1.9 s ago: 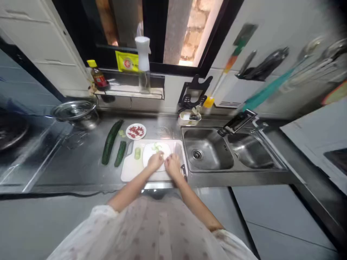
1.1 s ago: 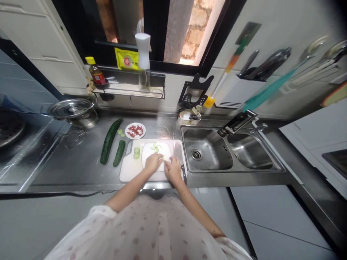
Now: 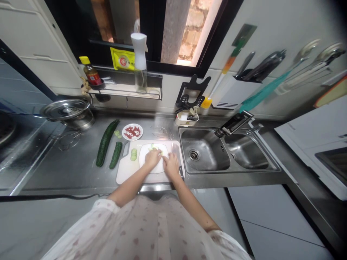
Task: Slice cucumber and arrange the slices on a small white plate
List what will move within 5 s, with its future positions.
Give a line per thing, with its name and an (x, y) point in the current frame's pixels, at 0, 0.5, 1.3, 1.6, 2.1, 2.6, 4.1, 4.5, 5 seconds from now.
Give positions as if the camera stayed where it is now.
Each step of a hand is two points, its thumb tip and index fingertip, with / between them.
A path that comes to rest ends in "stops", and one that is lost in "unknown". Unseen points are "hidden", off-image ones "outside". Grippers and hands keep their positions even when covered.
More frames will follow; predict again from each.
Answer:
thin cucumber slice: (133, 157) (133, 157) (133, 157) (133, 157) (133, 157) (133, 157) (140, 154) (146, 158) (147, 157)
left hand: (161, 155)/(161, 152) (161, 154)/(161, 151) (161, 154)/(161, 151) (162, 154)/(161, 151) (162, 153)/(162, 151) (149, 161)/(149, 159) (140, 153)/(137, 153) (146, 156)/(143, 153) unknown
right hand: (165, 160)/(163, 157) (165, 160)/(163, 156) (165, 160)/(164, 157) (166, 160)/(164, 157) (166, 159)/(165, 155) (166, 161)/(164, 158) (162, 158)/(160, 155) (149, 154)/(148, 152) (151, 153)/(150, 156)

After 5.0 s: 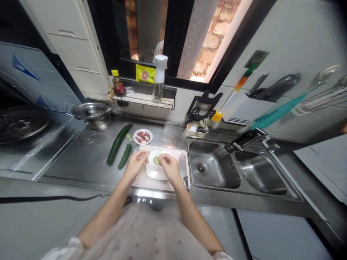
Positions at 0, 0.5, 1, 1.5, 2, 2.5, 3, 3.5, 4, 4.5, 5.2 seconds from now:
thin cucumber slice: (156, 160) (157, 160) (157, 158) (156, 158) (157, 159) (158, 163) (159, 165) (160, 167) (168, 171) (168, 165) (168, 161)
right hand: (160, 158)/(158, 160) (161, 158)/(161, 161) (160, 160)/(158, 162) (160, 161)/(159, 164) (160, 163)/(159, 165) (163, 167)/(162, 169) (161, 169)/(163, 173) (165, 169)/(165, 171) (172, 171)/(170, 173) (173, 165)/(172, 166) (174, 161)/(174, 162)

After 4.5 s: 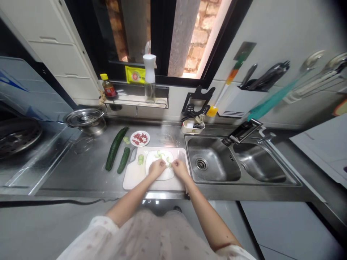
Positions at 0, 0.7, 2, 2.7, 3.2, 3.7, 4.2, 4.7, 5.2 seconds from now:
left hand: (165, 166)/(165, 164) (165, 161)/(165, 162) (166, 166)/(169, 164) (165, 165)/(169, 163) (166, 165)/(169, 164) (166, 165)/(169, 164) (165, 165)/(169, 164) (164, 164)/(167, 161) (137, 166)/(137, 162)
right hand: (173, 164)/(172, 165) (173, 160)/(173, 161) (174, 161)/(175, 162) (177, 160)/(177, 162) (177, 161)/(176, 163) (177, 161)/(175, 163) (176, 161)/(175, 163) (177, 162)/(175, 161) (174, 171)/(171, 170)

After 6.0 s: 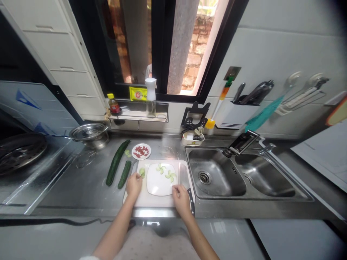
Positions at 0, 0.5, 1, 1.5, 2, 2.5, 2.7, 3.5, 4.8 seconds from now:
thin cucumber slice: (142, 174) (150, 183) (153, 184) (145, 182) (141, 179) (137, 184) (137, 183) (145, 178) (153, 170)
left hand: (141, 176)/(140, 178) (149, 181)/(147, 182) (156, 183)/(153, 183) (144, 180)/(142, 181) (139, 178)/(137, 179) (137, 181)/(135, 182) (136, 181)/(135, 182) unknown
right hand: (175, 188)/(172, 189) (164, 188)/(163, 182) (156, 183)/(155, 182) (144, 175)/(145, 178) (142, 174)/(143, 175) (142, 169)/(142, 171) (141, 168)/(142, 170) (145, 174)/(144, 175) (155, 174)/(154, 175)

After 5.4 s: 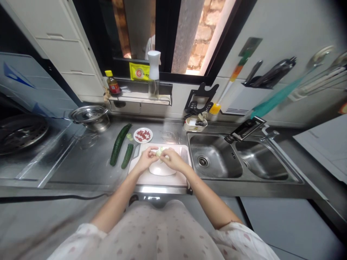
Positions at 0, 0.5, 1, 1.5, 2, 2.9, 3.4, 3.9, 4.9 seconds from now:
thin cucumber slice: (159, 154) (162, 158) (162, 166) (161, 167) (161, 168) (161, 166) (161, 167) stops
left hand: (160, 158)/(158, 149) (163, 162)/(162, 154) (160, 167)/(162, 163) (159, 167)/(161, 164) (160, 167)/(161, 164) (160, 166)/(161, 164) (159, 166)/(160, 164) (142, 157)/(140, 156) (145, 154)/(144, 154)
right hand: (161, 157)/(162, 159) (163, 161)/(163, 164) (165, 167)/(164, 170) (164, 168)/(163, 168) (163, 170)/(163, 170) (163, 170)/(162, 170) (163, 170)/(162, 170) (165, 169)/(164, 171) (167, 167)/(165, 169)

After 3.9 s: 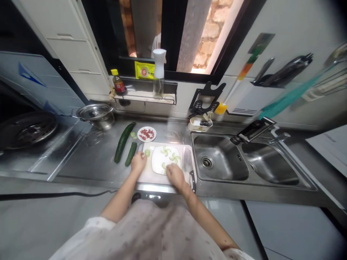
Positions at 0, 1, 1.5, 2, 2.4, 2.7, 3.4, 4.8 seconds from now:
thin cucumber slice: (147, 153) (149, 153) (153, 152) (157, 154) (157, 152) (160, 154) (160, 153) (163, 162)
left hand: (145, 155)/(144, 154) (149, 153)/(147, 152) (153, 149)/(150, 149) (157, 152)/(154, 151) (156, 150)/(155, 151) (156, 149)/(159, 154) (161, 157)/(159, 149) (161, 164)/(161, 162)
right hand: (168, 169)/(167, 171) (169, 167)/(168, 169) (167, 163)/(164, 163) (160, 152)/(159, 150) (163, 148)/(162, 151) (164, 150)/(163, 153) (163, 155)/(163, 157) (166, 162)/(167, 162)

